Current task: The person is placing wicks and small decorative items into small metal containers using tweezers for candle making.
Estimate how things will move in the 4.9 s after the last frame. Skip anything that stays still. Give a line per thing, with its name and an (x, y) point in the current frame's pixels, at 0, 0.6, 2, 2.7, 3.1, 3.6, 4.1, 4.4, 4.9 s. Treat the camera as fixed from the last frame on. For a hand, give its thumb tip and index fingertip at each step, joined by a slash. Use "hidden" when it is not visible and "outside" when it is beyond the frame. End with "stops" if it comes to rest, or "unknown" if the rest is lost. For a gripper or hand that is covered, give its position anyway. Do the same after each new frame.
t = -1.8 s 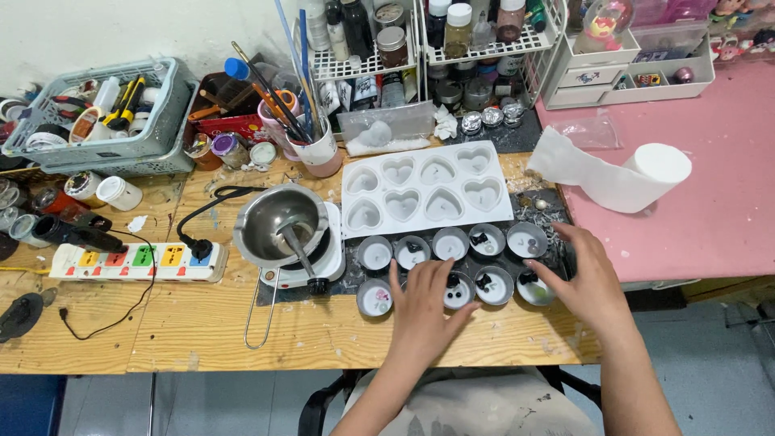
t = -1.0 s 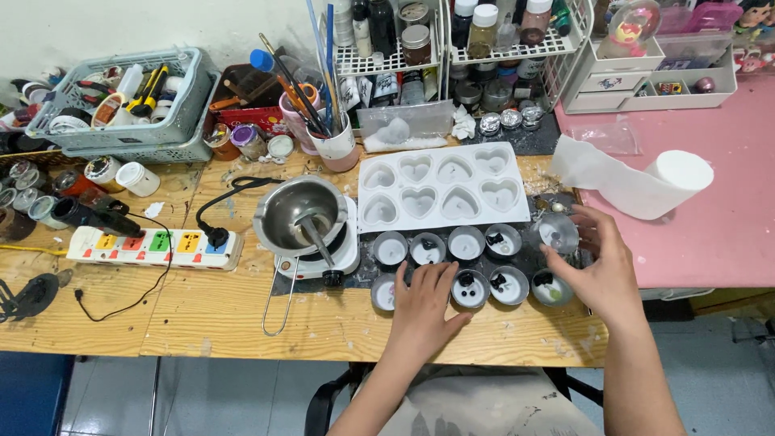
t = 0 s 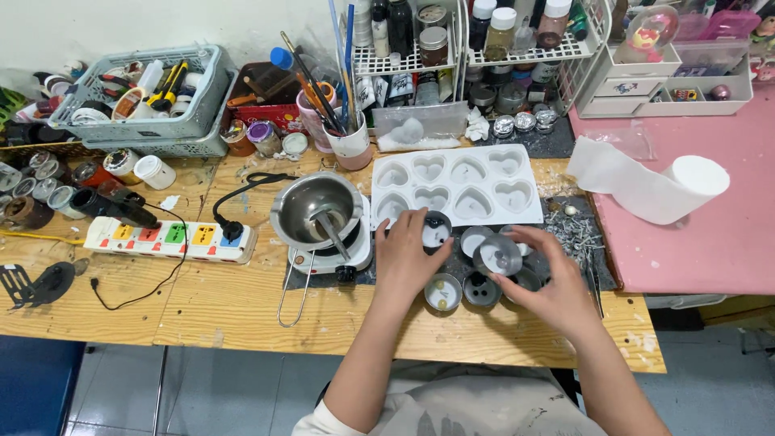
small round metal candle cup with pale decorations: (498, 256) hidden hidden hidden (441, 243) stops
small round metal candle cup with black decorations: (434, 229) (421, 224) (551, 240) stops
left hand: (450, 244)/(425, 210) (439, 235)/(409, 205) (487, 257)/(473, 221) (487, 255)/(474, 218) (494, 312)/(477, 270) (476, 321)/(454, 261) (413, 305)/(377, 272) stops
right hand: (495, 280)/(516, 228) (442, 268)/(443, 224) (569, 236)/(571, 230) (510, 253)/(532, 219) (515, 300)/(538, 265) (517, 313)/(540, 263) (440, 310)/(456, 265) (434, 314)/(455, 261) (390, 265)/(403, 219)

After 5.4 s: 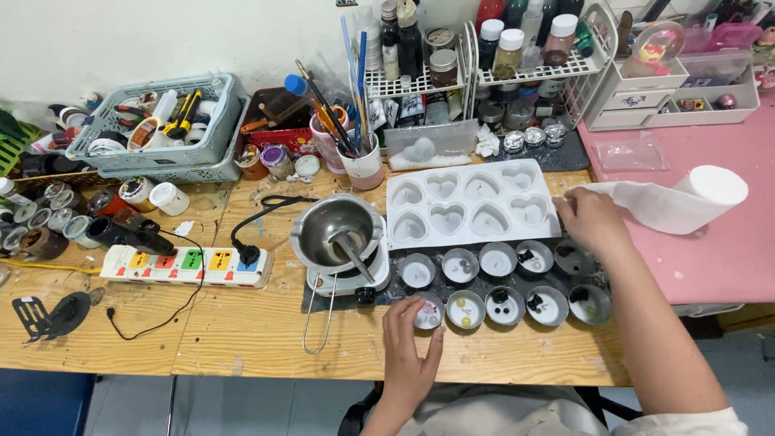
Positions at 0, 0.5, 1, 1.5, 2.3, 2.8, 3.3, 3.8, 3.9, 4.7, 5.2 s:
left hand: (438, 331)/(418, 301) (483, 274)/(470, 249) (490, 260)/(474, 246) (490, 263)/(474, 247) (497, 269)/(478, 250) (496, 266)/(479, 248) stops
right hand: (558, 197)/(567, 189) (547, 214)/(554, 213) (536, 179)/(541, 185) (545, 176)/(547, 174) (497, 173)/(498, 160) (466, 170)/(470, 165) (471, 167)/(471, 163) (467, 173)/(472, 163) (470, 174)/(474, 163) (437, 209)/(437, 202) (400, 203)/(397, 197)

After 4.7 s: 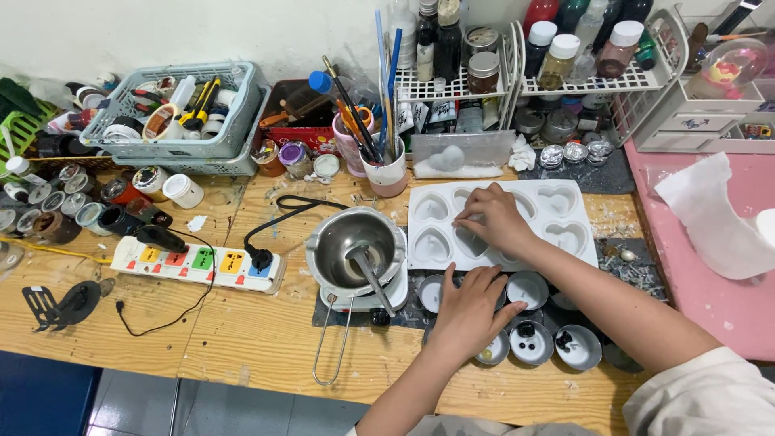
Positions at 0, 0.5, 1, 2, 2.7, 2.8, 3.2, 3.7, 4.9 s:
left hand: (522, 307)/(503, 279) (522, 309)/(503, 274) (521, 308)/(503, 277) (522, 308)/(504, 277) (521, 308)/(502, 277) (521, 307)/(502, 276) (521, 305)/(502, 275) (523, 307)/(502, 277) (486, 284)/(485, 267)
right hand: (458, 229)/(459, 220) (420, 229)/(417, 221) (484, 182)/(479, 172) (495, 206)/(497, 202) (491, 251)/(491, 242) (489, 251)/(494, 244) (493, 249)/(498, 242) (494, 242)/(494, 233) (482, 306)/(474, 296)

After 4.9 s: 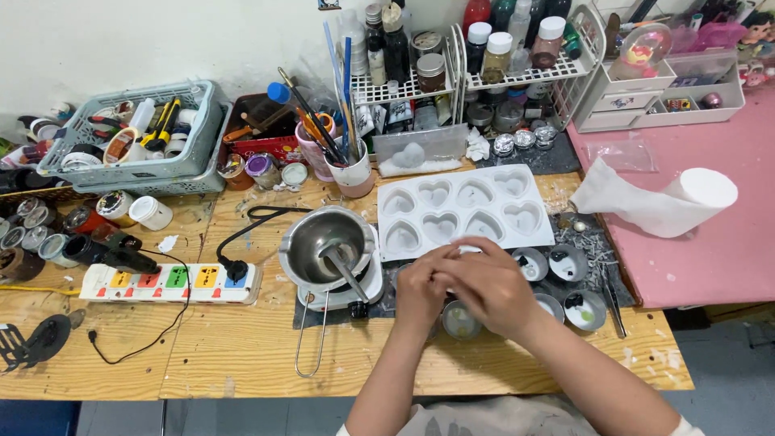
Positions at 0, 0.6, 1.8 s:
left hand: (452, 264)/(450, 248) (451, 345)/(418, 312) (457, 363)/(452, 353)
right hand: (444, 278)/(437, 270) (567, 343)/(614, 297) (635, 352)/(636, 348)

